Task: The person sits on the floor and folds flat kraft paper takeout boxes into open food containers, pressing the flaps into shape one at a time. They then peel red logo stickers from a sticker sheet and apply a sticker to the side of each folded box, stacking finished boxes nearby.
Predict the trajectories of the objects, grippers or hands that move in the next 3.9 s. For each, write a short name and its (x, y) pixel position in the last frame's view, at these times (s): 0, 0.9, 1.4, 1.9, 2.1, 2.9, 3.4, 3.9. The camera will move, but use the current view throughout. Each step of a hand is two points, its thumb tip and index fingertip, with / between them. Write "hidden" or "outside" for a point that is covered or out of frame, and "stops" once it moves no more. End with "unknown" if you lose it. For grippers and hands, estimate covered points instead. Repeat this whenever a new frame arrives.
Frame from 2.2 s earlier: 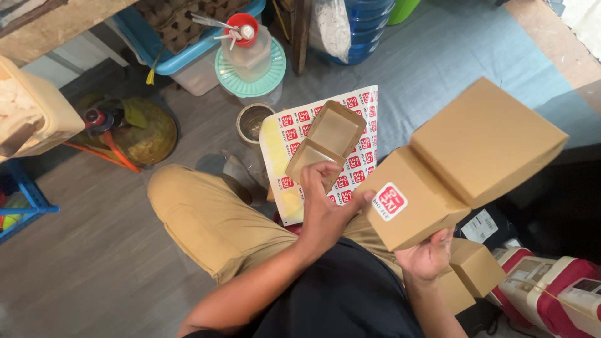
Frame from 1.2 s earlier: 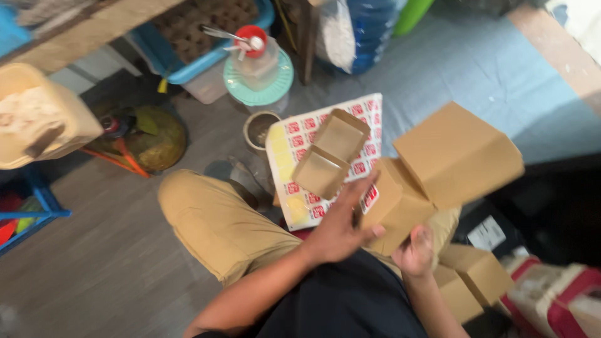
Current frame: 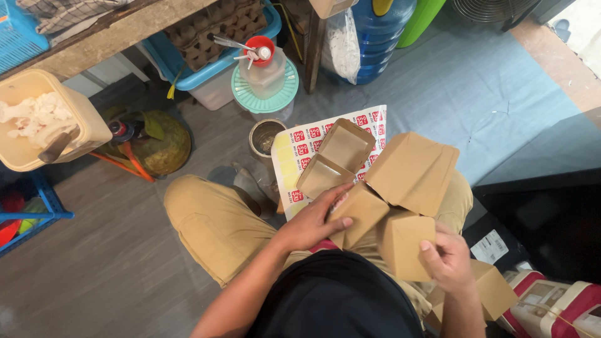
kraft clamshell box: (387, 191) (331, 164) (335, 168) (335, 170) (337, 168) (354, 166) stops
kraft clamshell box: (413, 230) (493, 214) (480, 212) (473, 210) (469, 209) (463, 204) stops
red logo sticker: hidden hidden hidden hidden hidden (297, 195) (297, 195) (291, 182)
left hand: (349, 223)/(346, 185) (303, 180)/(287, 183) (294, 179)/(282, 164) (300, 174)/(285, 169) (295, 175)/(285, 166) (288, 178)/(273, 167) (290, 186)/(276, 172) (294, 186)/(280, 179)
right hand: (425, 244)/(417, 238) (514, 236)/(495, 216) (496, 232)/(481, 209) (490, 228)/(474, 214) (488, 230)/(475, 210) (475, 227)/(466, 213) (475, 224)/(466, 213) (468, 221)/(460, 207)

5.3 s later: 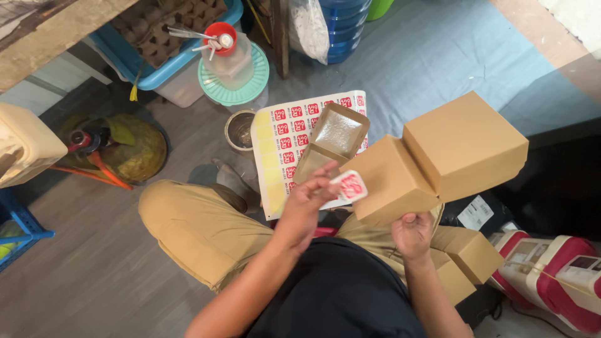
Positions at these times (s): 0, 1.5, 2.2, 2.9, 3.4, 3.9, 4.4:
kraft clamshell box: (432, 164) (406, 178) (341, 141) (335, 148) (334, 153) stops
kraft clamshell box: hidden hidden (473, 196) (446, 192) (446, 190) (439, 183) (440, 182)
left hand: (332, 189)/(332, 193) (365, 219)/(360, 166) (287, 153)/(321, 163) (316, 201)/(313, 178) (271, 172)/(256, 167) (265, 163)/(251, 152) (275, 127)/(269, 127)
right hand: (410, 219)/(403, 208) (381, 221)/(377, 212) (472, 219)/(455, 212) (449, 215)/(438, 202) (449, 209)/(437, 199) (442, 201)/(432, 194) (443, 197)/(432, 186)

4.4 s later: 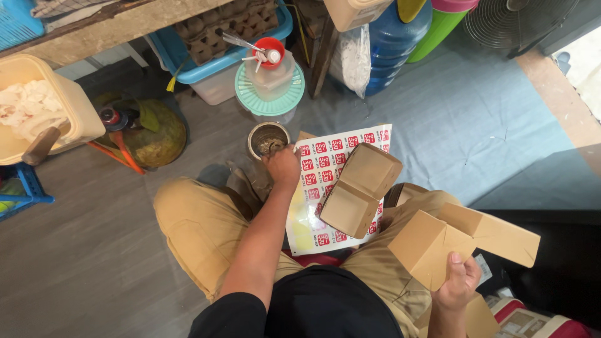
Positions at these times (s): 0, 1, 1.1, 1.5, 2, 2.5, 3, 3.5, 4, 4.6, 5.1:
kraft clamshell box: (457, 241) (443, 230) (451, 230) (450, 241) (450, 239) (417, 211) (368, 197) (356, 193) (349, 190) hidden hidden
small stack of kraft boxes: hidden hidden hidden hidden hidden hidden (346, 176) (351, 195) (349, 192) (344, 226) (348, 224)
red logo sticker: (303, 150) (329, 169) (353, 194) (422, 260) (427, 272) hidden hidden hidden hidden hidden hidden
left hand: (301, 148)/(294, 146) (309, 166)/(313, 164) (325, 189)/(329, 188) (382, 233)/(386, 239) (397, 258)/(378, 213) (390, 258)/(383, 223) (332, 214)/(333, 202) (331, 211)/(324, 191) (345, 170)/(327, 149) (340, 181)/(331, 177) (347, 187)/(337, 177)
right hand: (457, 257)/(448, 243) (432, 260)/(430, 247) (426, 263)/(437, 241) (431, 279)/(444, 255) (423, 277)/(423, 257) (407, 245)/(384, 223) (409, 214)/(424, 198) (380, 168)/(390, 159) (384, 171)/(372, 160) (377, 222)/(384, 182) (379, 220)/(390, 192)

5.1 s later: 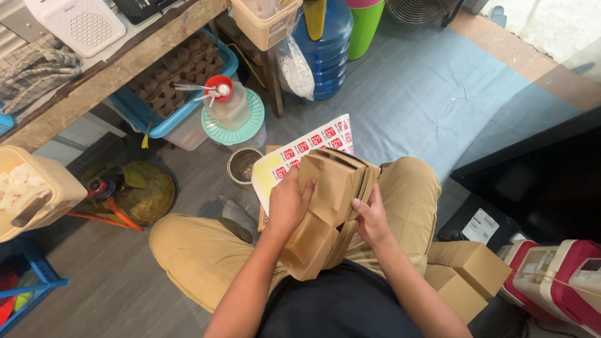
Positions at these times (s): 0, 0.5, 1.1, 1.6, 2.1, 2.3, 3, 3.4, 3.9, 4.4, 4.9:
small stack of kraft boxes: (327, 212) (331, 221) (330, 226) (334, 222) (314, 200) (344, 211) (319, 212) (313, 201) (294, 207) stops
thick stack of kraft boxes: (463, 279) (463, 279) (463, 279) (463, 279) (463, 279) (463, 279) (463, 279) (463, 279) (465, 283) (464, 285) (495, 282)
left hand: (312, 178)/(301, 173) (310, 184)/(309, 174) (323, 182)/(317, 174) (326, 180)/(310, 153) (353, 201)/(363, 183) (319, 218)/(308, 192) (265, 201)/(270, 198) (276, 203)/(257, 190) (266, 213)/(247, 197) (262, 213)/(244, 194) (263, 210)/(242, 191)
right hand: (353, 200)/(359, 173) (368, 233)/(350, 172) (385, 217)/(358, 168) (375, 224)/(348, 196) (370, 215)/(371, 181) (406, 227)/(404, 205) (388, 203)/(391, 182) (432, 200)/(442, 187) (439, 291)/(506, 313) (441, 297)/(507, 311) (483, 303)/(541, 319)

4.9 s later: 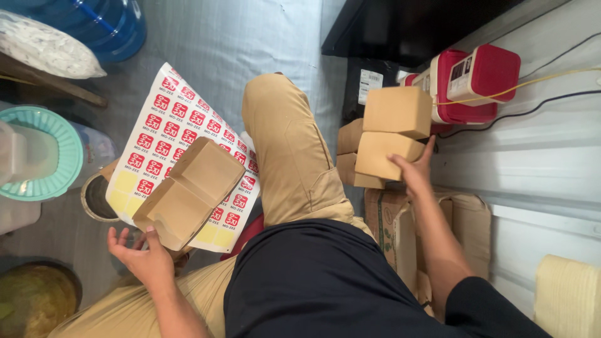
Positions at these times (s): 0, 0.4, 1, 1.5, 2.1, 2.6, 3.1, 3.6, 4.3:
small stack of kraft boxes: (190, 193) (187, 186) (191, 181) (257, 153) (245, 163) (334, 11) (307, 69) (302, 80) (280, 109)
thick stack of kraft boxes: (393, 133) (368, 118) (100, 264) (79, 224) (189, 183) (198, 182) (177, 198) (175, 206) (171, 221)
left hand: (153, 229)/(112, 230) (199, 222)/(170, 202) (142, 289)/(137, 276) (106, 258)/(104, 249) (203, 214)/(184, 202) (200, 226)/(192, 217) (185, 240)/(181, 233) (185, 247)/(181, 245) (182, 257)/(178, 257)
right hand: (392, 157)/(434, 138) (400, 150)/(368, 130) (219, 151)/(222, 122) (251, 92)/(243, 82) (211, 101)/(209, 93) (392, 3)/outside (339, 89)/(358, 62) (314, 105)/(339, 93) (304, 126)/(312, 113)

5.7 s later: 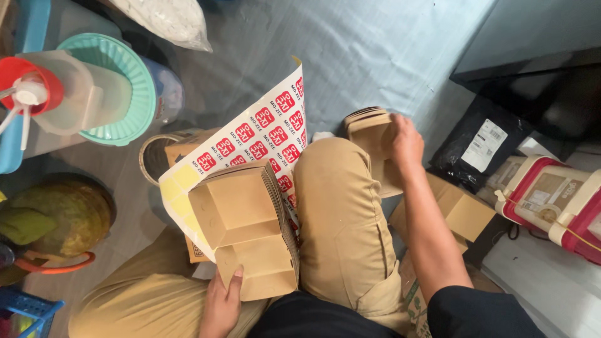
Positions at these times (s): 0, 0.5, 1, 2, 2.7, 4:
small stack of kraft boxes: (377, 153) (363, 158) (364, 161) (394, 166) (389, 164) (376, 127)
thick stack of kraft boxes: (246, 230) (238, 233) (232, 229) (231, 227) (239, 227) (246, 205)
nested stack of open kraft boxes: (362, 131) (355, 140) (356, 139) (377, 156) (375, 149) (371, 128)
left hand: (237, 270)/(232, 259) (233, 275)/(234, 266) (228, 271)/(231, 265) (227, 270)/(227, 263) (232, 271)/(235, 266) (236, 247)/(231, 234)
right hand: (398, 126)/(390, 112) (381, 153)/(379, 139) (383, 151)/(384, 142) (419, 155)/(427, 129) (407, 139)/(403, 129) (385, 145)/(391, 119)

